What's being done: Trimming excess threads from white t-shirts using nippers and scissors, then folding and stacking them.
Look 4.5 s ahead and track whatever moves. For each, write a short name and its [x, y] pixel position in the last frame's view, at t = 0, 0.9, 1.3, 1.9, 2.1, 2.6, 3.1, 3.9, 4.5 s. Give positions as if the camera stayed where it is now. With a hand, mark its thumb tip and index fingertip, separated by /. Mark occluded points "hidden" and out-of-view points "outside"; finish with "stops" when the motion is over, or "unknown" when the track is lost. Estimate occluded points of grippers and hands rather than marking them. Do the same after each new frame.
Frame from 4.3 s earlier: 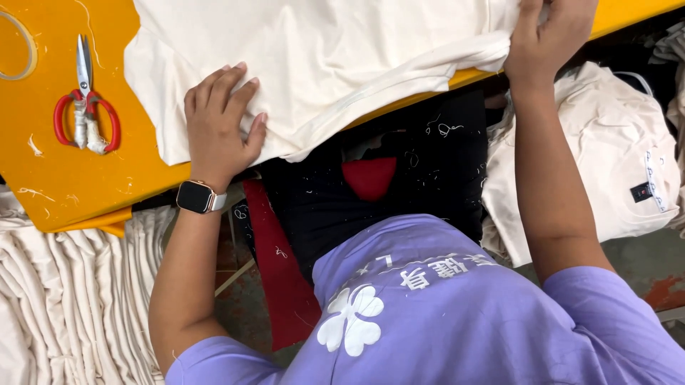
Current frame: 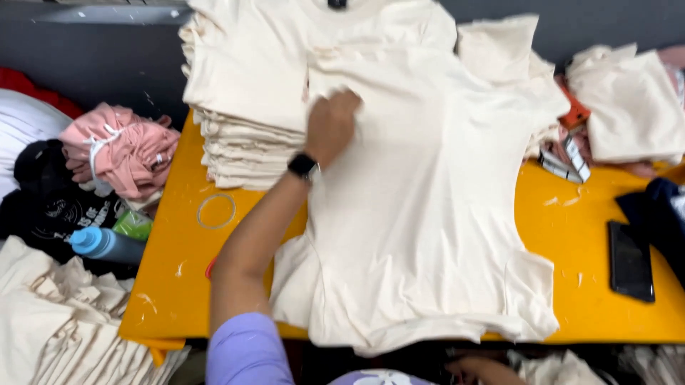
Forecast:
cream FUBU t-shirt: [417, 198] [417, 198] [417, 198] [411, 194] [421, 193] [411, 190] [412, 242] [422, 238] [424, 240]
left hand: [347, 115]/[359, 103] [302, 92]/[296, 68] [267, 198]/[269, 200] [301, 87]/[302, 92] [281, 82]/[286, 86] [276, 236]/[267, 244] [247, 327]/[237, 321] [377, 366]/[377, 364] [362, 369]/outside
right hand: outside [431, 314]/[429, 310] [560, 300]/[562, 299] [550, 294]/[557, 294] [551, 293]/[557, 294] [539, 314]/[556, 309] [597, 332]/[603, 318] [471, 366]/[471, 370] [470, 362]/[474, 372]

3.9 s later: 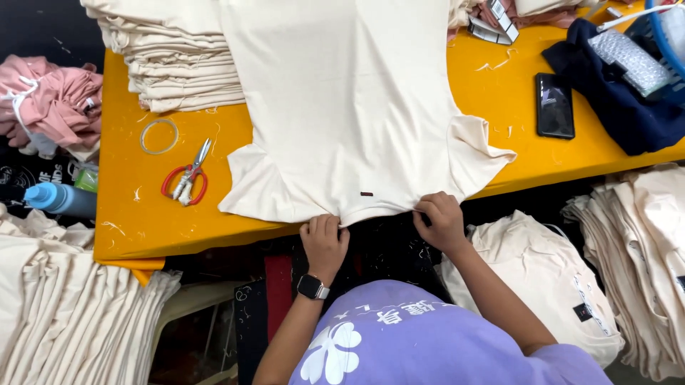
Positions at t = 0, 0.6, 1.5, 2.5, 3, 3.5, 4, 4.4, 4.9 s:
cream FUBU t-shirt: [351, 91] [349, 87] [343, 92] outside outside [388, 205] [367, 143] [368, 135] [375, 137]
left hand: [341, 228]/[338, 223] [323, 224]/[325, 236] [331, 240]/[324, 224] [139, 5]/outside [225, 54]/[226, 69] [155, 189]/[163, 192] [232, 84]/[225, 84] [242, 143]/[237, 138] [275, 208]/[264, 210]
right hand: [420, 206]/[418, 207] [417, 202]/[420, 208] [457, 209]/[449, 206] outside unknown

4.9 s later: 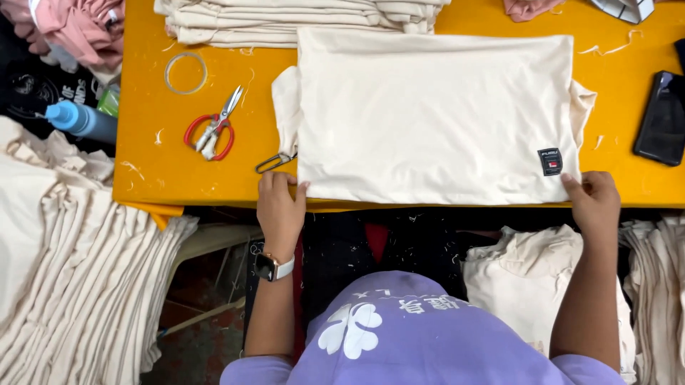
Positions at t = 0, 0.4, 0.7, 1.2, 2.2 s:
cream FUBU t-shirt: [433, 118] [433, 119] [430, 120] [426, 130] [492, 72]
left hand: [307, 183]/[295, 183] [283, 160]/[282, 164] [301, 187]/[289, 189] [293, 45]/[284, 66] [220, 121]/[213, 113]
right hand: [568, 175]/[576, 189] [572, 176]/[580, 188] [583, 177]/[595, 175] [584, 58]/[588, 68] unknown

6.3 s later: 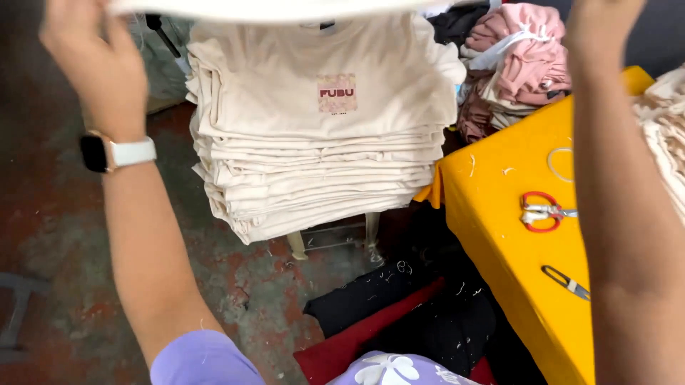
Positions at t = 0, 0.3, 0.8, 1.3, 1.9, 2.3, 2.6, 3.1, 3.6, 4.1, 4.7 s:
cream FUBU t-shirt: [300, 9] [335, 111] stops
left hand: [108, 11]/[108, 31] [213, 123]/[205, 102] [260, 90]/[247, 80] [367, 245]/[365, 232] [293, 248]/[281, 233] [370, 257]/[378, 246] [341, 228]/[340, 226] [280, 265]/[264, 253] [228, 271]/[228, 272] [257, 266]/[258, 258] [309, 250]/[306, 247]

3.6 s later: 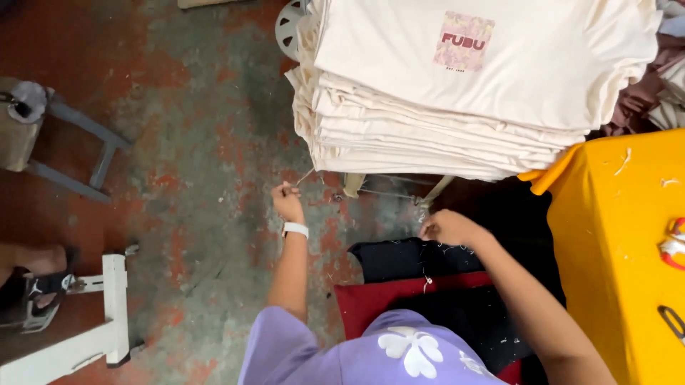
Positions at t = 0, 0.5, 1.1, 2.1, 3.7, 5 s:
left hand: [292, 178]/[292, 179] [323, 183]/[326, 176] [376, 184]/[374, 180] [506, 182]/[516, 163] [511, 346]/[519, 345] outside
right hand: [422, 236]/[422, 236] [452, 270]/[448, 262] [465, 284]/[462, 274] [486, 301]/[486, 295] outside outside

